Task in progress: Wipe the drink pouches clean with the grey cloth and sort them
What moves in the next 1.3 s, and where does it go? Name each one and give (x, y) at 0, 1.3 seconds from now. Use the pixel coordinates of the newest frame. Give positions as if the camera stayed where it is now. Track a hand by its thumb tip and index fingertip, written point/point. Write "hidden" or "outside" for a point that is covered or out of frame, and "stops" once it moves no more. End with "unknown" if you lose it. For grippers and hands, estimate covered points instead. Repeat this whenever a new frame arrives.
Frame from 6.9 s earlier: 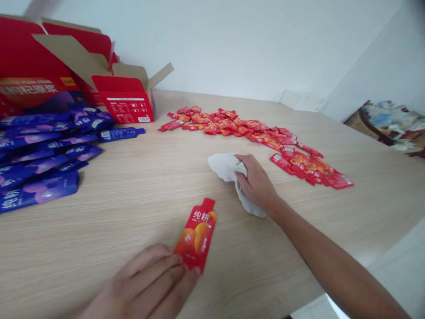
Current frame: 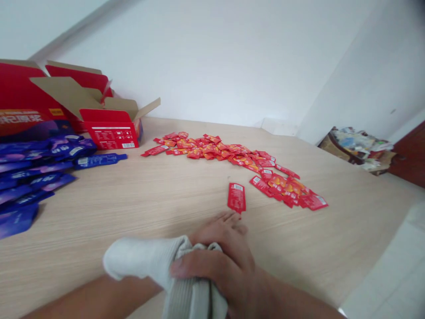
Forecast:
grey cloth: (169, 270) (170, 246)
red drink pouch: (236, 198) (265, 180)
left hand: (254, 245)/(256, 223) (207, 159)/(202, 151)
right hand: (186, 298)/(173, 273) (173, 270)/(172, 244)

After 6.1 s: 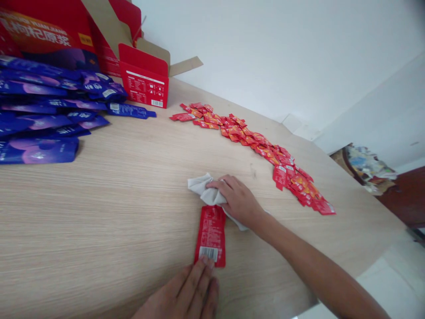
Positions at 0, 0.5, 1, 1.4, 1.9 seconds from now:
grey cloth: (211, 192) (195, 238) (245, 183) (256, 184) (250, 188)
red drink pouch: hidden hidden (220, 233) (216, 235) (214, 219)
right hand: (224, 201)/(209, 190) (209, 239)/(197, 233) (256, 184)/(251, 168) (262, 178)/(259, 166) (254, 180)/(250, 171)

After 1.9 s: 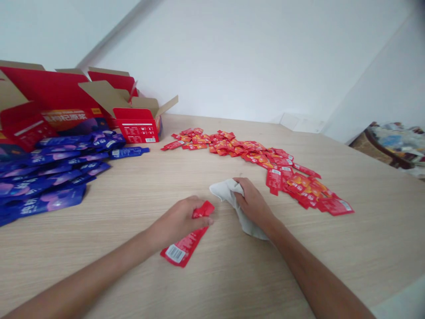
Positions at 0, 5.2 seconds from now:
grey cloth: (234, 199) (160, 261)
right hand: (236, 191)/(231, 182) (175, 259)/(158, 256)

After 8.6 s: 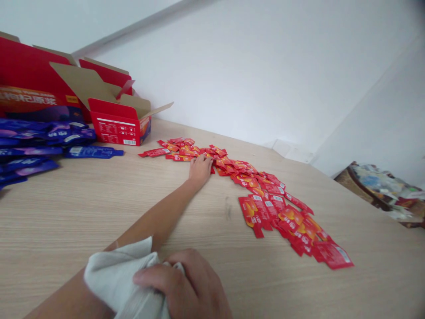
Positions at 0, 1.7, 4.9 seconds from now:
grey cloth: (129, 279) (195, 253) (166, 255)
left hand: (215, 167)/(211, 160) outside unknown
right hand: (151, 293)/(145, 271) (204, 240)/(197, 226) (174, 270)/(153, 246)

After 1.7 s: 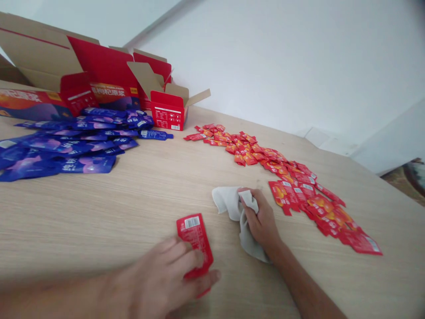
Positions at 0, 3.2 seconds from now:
grey cloth: (239, 211) (221, 208)
right hand: (246, 204)/(240, 194) (226, 218)/(212, 201)

